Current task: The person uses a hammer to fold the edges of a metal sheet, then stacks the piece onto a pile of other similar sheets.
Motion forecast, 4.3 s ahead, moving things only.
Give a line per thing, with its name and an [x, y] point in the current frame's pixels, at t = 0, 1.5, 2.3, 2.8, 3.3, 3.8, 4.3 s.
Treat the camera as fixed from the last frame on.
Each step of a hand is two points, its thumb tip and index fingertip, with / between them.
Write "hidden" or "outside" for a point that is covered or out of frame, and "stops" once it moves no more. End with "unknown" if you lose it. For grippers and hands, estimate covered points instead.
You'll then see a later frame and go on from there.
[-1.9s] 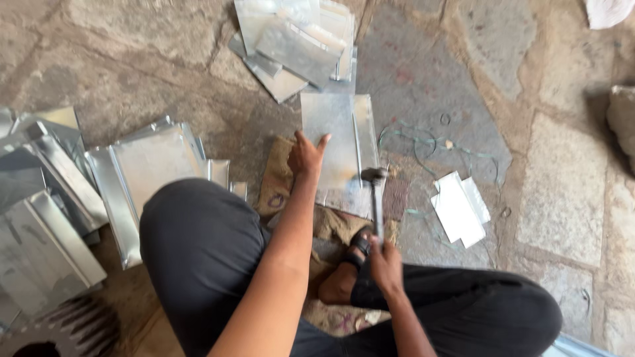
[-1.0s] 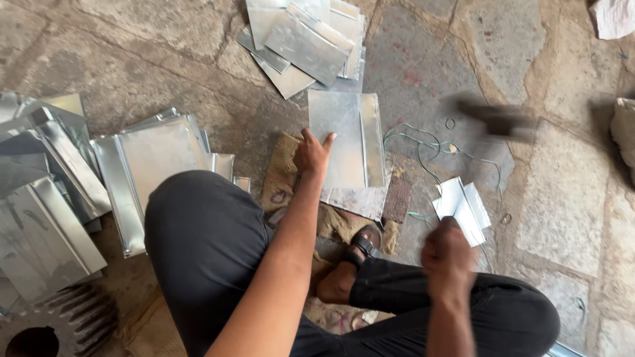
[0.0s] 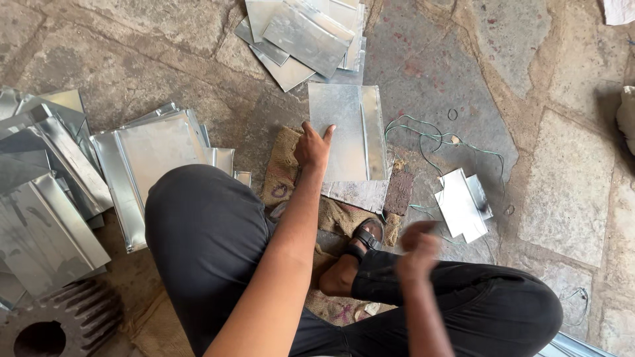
metal hammer: [427, 230] [391, 199] [432, 164] [387, 175] [387, 180] [411, 178] [412, 198]
right hand: [426, 223]/[414, 231] [392, 238]/[384, 252] [423, 221]/[414, 236] [390, 215]/[382, 230] [396, 211]/[386, 227] [402, 214]/[391, 224] [399, 234]/[389, 242]

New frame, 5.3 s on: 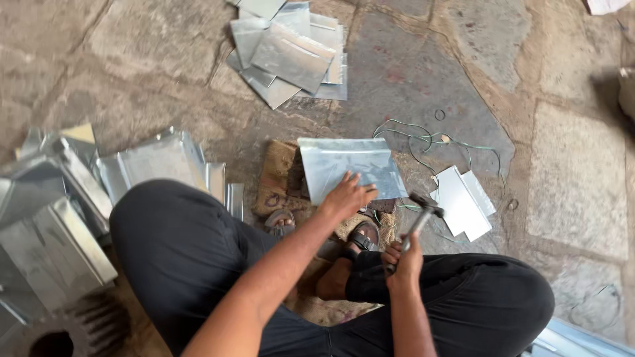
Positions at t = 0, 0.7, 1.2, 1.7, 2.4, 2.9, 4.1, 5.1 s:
metal hammer: [417, 224] [436, 189] [425, 184] [371, 184] [396, 171] [378, 186] [360, 177] [382, 181]
galvanized metal sheet with folded edge: [350, 171] [348, 169] [316, 133] [327, 140] [334, 139] [340, 130] [331, 131] [331, 129]
left hand: [359, 190]/[377, 186] [313, 163]/[291, 151] [339, 163]/[340, 141] [343, 169]/[342, 138] [324, 136]/[298, 148] [330, 131]/[308, 146] [321, 132]/[300, 146] [319, 132]/[300, 147]
right hand: [418, 232]/[405, 236] [421, 220]/[412, 222] [409, 221]/[404, 225] [372, 217]/[381, 212] [394, 208]/[385, 222] [382, 211]/[383, 217] [373, 210]/[372, 218] [384, 215]/[382, 220]

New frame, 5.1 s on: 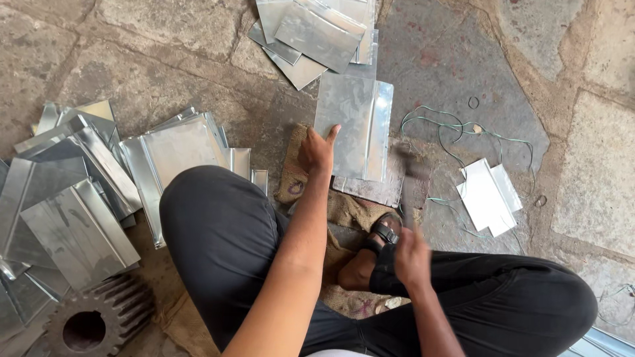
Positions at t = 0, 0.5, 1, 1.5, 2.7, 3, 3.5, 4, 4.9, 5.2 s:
metal hammer: [409, 190] [386, 203] [415, 197] [401, 203] [593, 213] [441, 171] [413, 174] [396, 183] [422, 169] [464, 138]
galvanized metal sheet with folded edge: [352, 127] [354, 131] [356, 166] [342, 177] [345, 173] stops
left hand: [340, 130]/[317, 143] [341, 132]/[318, 145] [339, 158]/[315, 147] [352, 149]/[319, 133] [350, 147]/[320, 131] [350, 146]/[321, 131] [350, 144]/[322, 128] [350, 146]/[323, 134] stops
right hand: [409, 227]/[404, 231] [400, 237]/[397, 241] [413, 234]/[409, 243] [397, 236]/[392, 245] [511, 231]/[478, 226] [434, 213]/[424, 224] [416, 209]/[412, 217] [411, 215]/[404, 224] [411, 205]/[407, 212] [446, 197]/[433, 211]

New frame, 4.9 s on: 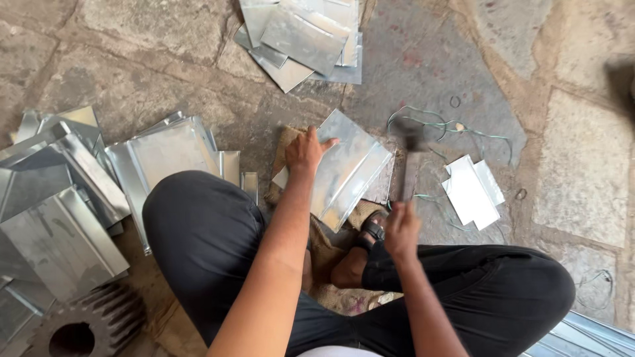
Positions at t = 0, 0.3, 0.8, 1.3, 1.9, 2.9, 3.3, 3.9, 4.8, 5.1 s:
metal hammer: [408, 165] [447, 134] [447, 141] [387, 168] [396, 179] [397, 175] [401, 192] [376, 184] [386, 178] [385, 176]
galvanized metal sheet with folded edge: [334, 169] [336, 172] [328, 166] [325, 167] [310, 66] [290, 34] stops
left hand: [337, 144]/[310, 135] [338, 144]/[311, 135] [330, 141]/[302, 128] [330, 139]/[301, 130] [299, 96]/[292, 98] [213, 109]/[177, 94] [126, 88]/[105, 69] [116, 230]/[118, 233] [197, 223]/[129, 233] [234, 215]/[179, 205]
right hand: [399, 200]/[395, 208] [432, 192]/[420, 206] [435, 198]/[422, 208] [396, 199]/[397, 203] [387, 209]/[392, 209] [386, 216]/[395, 210] [378, 214]/[389, 205] [367, 206]/[375, 199] [371, 200]/[378, 193] [370, 202]/[376, 192]

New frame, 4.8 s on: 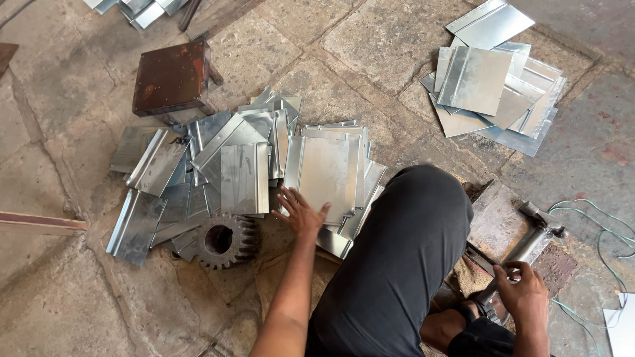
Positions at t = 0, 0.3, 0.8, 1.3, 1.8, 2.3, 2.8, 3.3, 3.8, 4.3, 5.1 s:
metal hammer: [525, 250] [524, 246] [527, 248] [540, 258] [517, 268] [517, 268] [517, 268] [517, 268] [517, 268] [505, 272] [504, 252]
galvanized metal sheet with folded edge: [322, 178] [322, 178] [323, 181] [327, 186] [351, 93] [537, 147] [592, 216] [473, 224] [463, 219] [477, 196] [497, 201]
left hand: [330, 203]/[289, 186] [358, 213]/[326, 185] [352, 217]/[332, 185] [308, 176]/[295, 156] [328, 101]/[324, 86] [474, 146]/[486, 119] [500, 166]/[524, 162] [439, 198]/[432, 189] [438, 219]/[419, 194] [453, 195]/[438, 170] [436, 187]/[411, 187]
right hand: [495, 269]/[509, 268] [494, 269]/[506, 265] [495, 271]/[506, 264] [525, 267]/[548, 270] [538, 189]/[550, 176] [631, 180]/outside [598, 243]/[600, 235] [449, 258]/[437, 231] [495, 240]/[510, 237] [499, 275]/[507, 278] [485, 268]/[509, 261]

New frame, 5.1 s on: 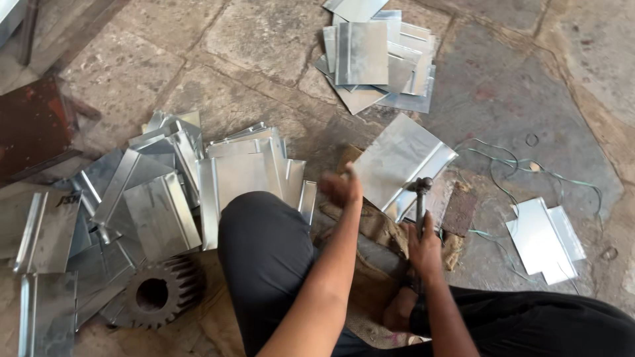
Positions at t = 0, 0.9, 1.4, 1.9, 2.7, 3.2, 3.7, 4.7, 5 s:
metal hammer: [421, 210] [404, 209] [564, 264] [439, 203] [597, 281] [508, 198] [437, 219] outside [439, 210]
galvanized metal sheet with folded edge: [404, 167] [406, 162] [406, 154] [404, 143] [407, 148] [409, 150] [408, 151] [402, 155] [399, 156]
left hand: [352, 165]/[330, 171] [372, 157]/[357, 161] [369, 152]/[364, 157] [367, 147]/[364, 147] [376, 148]/[366, 152] [378, 153]/[366, 156] [379, 153]/[367, 154] [370, 157]/[360, 160] [368, 160]/[358, 162]
right hand: [411, 227]/[427, 213] [401, 229]/[413, 223] [483, 268]/[477, 263] [431, 249]/[423, 251] [523, 280]/[498, 254] [486, 253]/[472, 258] [440, 248]/[429, 262] [588, 286]/[548, 261] [439, 244]/[439, 245]

